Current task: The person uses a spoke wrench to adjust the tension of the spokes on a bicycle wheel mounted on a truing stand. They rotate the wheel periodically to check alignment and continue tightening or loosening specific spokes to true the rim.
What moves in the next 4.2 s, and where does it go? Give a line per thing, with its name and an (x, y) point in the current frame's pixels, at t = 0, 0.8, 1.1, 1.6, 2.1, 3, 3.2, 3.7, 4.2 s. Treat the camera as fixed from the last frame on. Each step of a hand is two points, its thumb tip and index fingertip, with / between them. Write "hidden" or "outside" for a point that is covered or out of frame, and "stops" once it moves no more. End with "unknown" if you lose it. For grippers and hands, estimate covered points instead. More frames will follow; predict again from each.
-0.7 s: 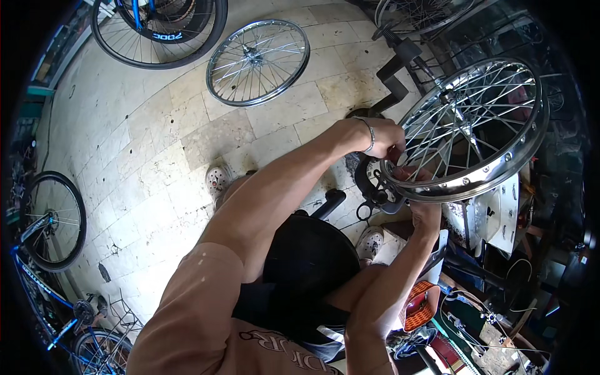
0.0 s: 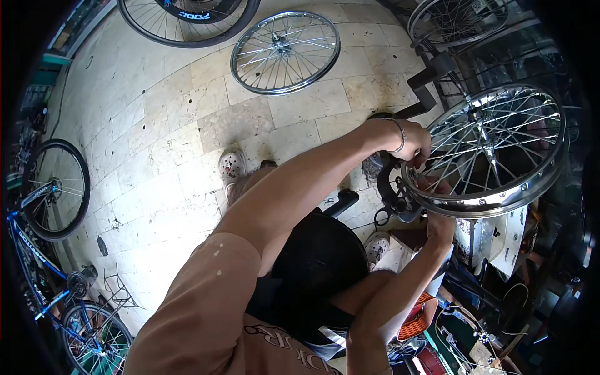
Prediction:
small metal spoke wrench: (413, 167) (418, 157) (413, 170) (411, 178) (412, 176) (412, 174) (412, 174) (417, 179) (411, 181)
left hand: (406, 158)/(416, 165) (407, 151)/(411, 150) (405, 162)/(411, 161) (403, 169)/(407, 169) (409, 185)/(412, 187) (404, 167)/(412, 168) (404, 164)/(412, 169) (408, 165)/(414, 170) (404, 175)/(396, 169)
right hand: (421, 187)/(425, 177) (434, 198)/(432, 187) (419, 191)/(424, 180) (419, 193)/(421, 184) (415, 194)/(415, 189) (421, 188)/(421, 181) (421, 187)/(419, 182) (420, 187)/(417, 186) (411, 188)/(411, 181)

